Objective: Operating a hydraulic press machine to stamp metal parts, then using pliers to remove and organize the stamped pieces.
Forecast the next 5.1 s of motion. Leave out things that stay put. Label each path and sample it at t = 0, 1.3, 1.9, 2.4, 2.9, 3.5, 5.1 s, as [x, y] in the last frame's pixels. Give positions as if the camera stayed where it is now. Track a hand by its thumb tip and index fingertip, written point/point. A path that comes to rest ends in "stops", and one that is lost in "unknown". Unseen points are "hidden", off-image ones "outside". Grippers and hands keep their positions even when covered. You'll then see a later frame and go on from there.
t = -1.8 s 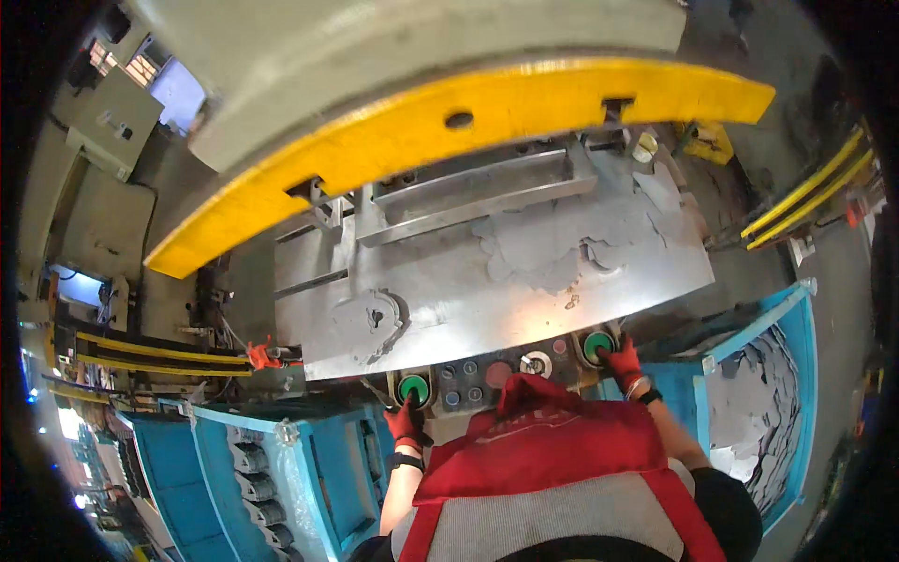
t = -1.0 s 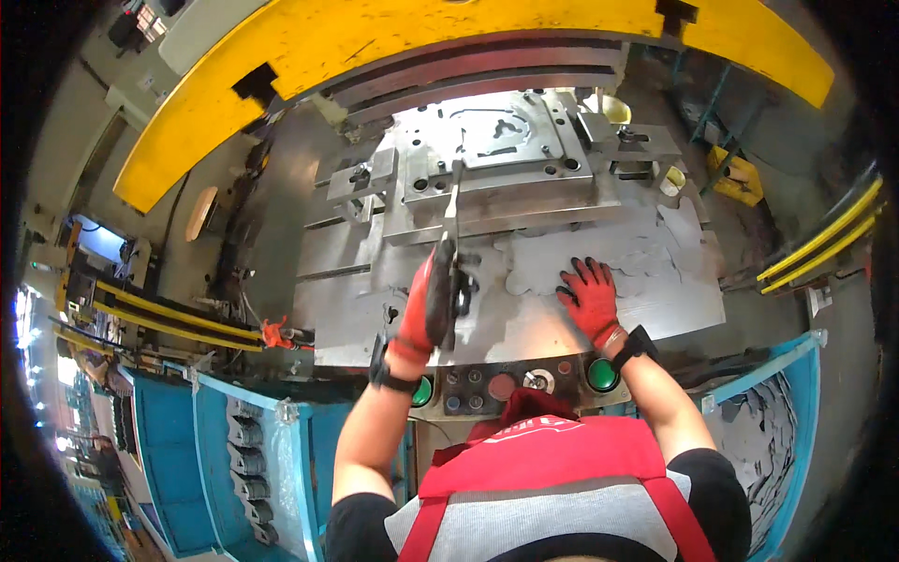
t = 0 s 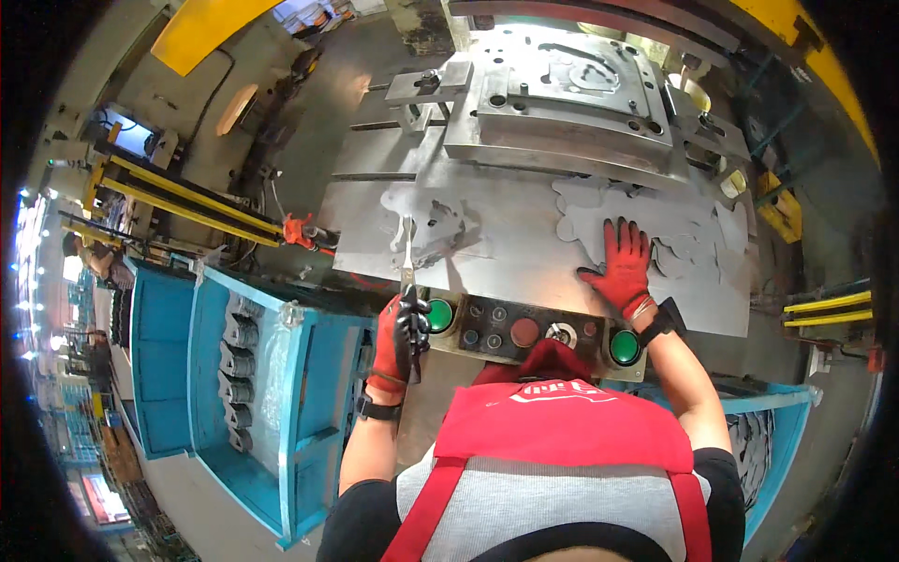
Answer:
long metal pliers: [407, 274] [485, 267] [434, 269] [376, 302] [374, 319] [398, 307] [548, 105]
flat shaped metal plate: [598, 228] [618, 228] [649, 109] [579, 71] stops
left hand: [404, 291]/[422, 307] [487, 306]/[495, 302] [434, 292]/[453, 309] [382, 323]/[401, 332] [384, 325]/[384, 320] [432, 322]/[408, 316] [536, 101]/[553, 132]
right hand: [589, 267]/[613, 226] [645, 248]/[661, 254] [700, 114]/[695, 116] [606, 67]/[625, 71] [674, 265]/[680, 259] [616, 354]/[636, 350] [651, 341]/[663, 336]

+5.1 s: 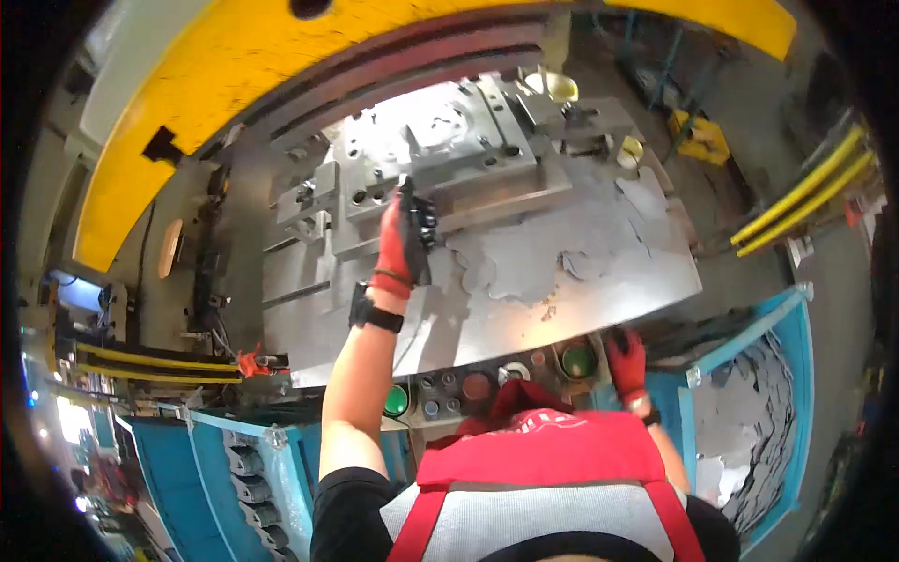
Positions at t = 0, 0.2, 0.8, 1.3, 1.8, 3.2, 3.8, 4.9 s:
long metal pliers: [407, 180] [374, 231] [348, 381] [321, 385] [317, 412] [368, 402] [358, 439] [407, 181]
flat shaped metal plate: [435, 124] [392, 156] [340, 336] [343, 334] [343, 334] [343, 334] [343, 334] hidden
flat shaped metal plate: [520, 263] [520, 263] [543, 257] [471, 130] [444, 120] hidden [432, 125] [439, 125]
flat shaped metal plate: hidden hidden hidden [509, 256] [509, 256] [509, 256] [509, 256] [563, 253]
left hand: [395, 182]/[423, 202] [368, 261]/[400, 278] [350, 398]/[371, 405] [328, 404]/[350, 410] [324, 425]/[347, 427] [398, 407]/[386, 405] [350, 423]/[366, 424] [400, 199]/[425, 219]
right hand: [607, 341]/[619, 331] [565, 285]/[574, 284] [579, 260]/[583, 251] [519, 120]/[520, 109] [466, 109]/[477, 100] [587, 361]/[609, 347] [597, 318]/[603, 321] [583, 276]/[581, 276]

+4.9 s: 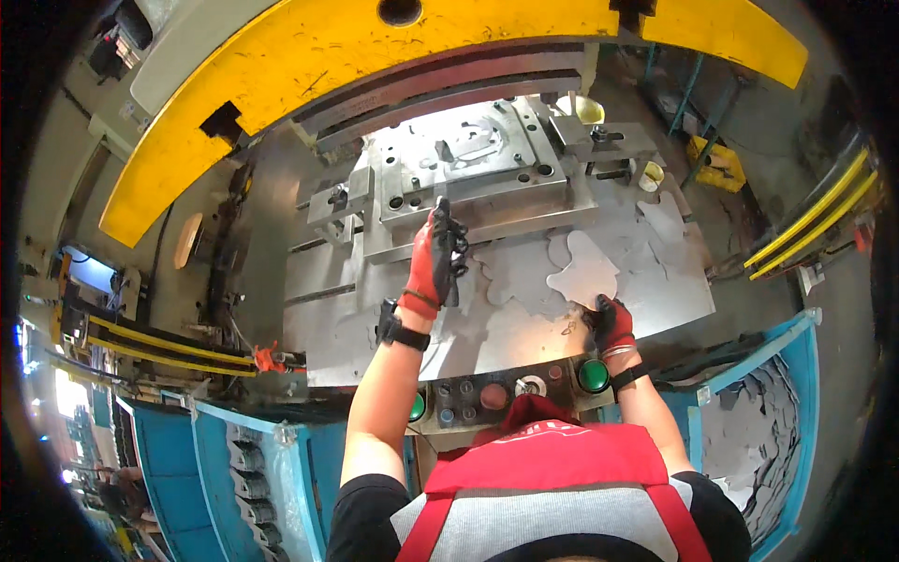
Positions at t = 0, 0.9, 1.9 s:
long metal pliers: [441, 192] [377, 388] [335, 417]
flat shaped metal plate: [471, 140] [368, 338] [368, 338]
flat shaped metal plate: [583, 271] [568, 185] [460, 144]
left hand: [434, 209]/[456, 230] [385, 406]/[397, 413] [360, 426]/[355, 425]
right hand: [601, 294]/[598, 295] [631, 181]/[625, 168] [533, 168]/[535, 149]

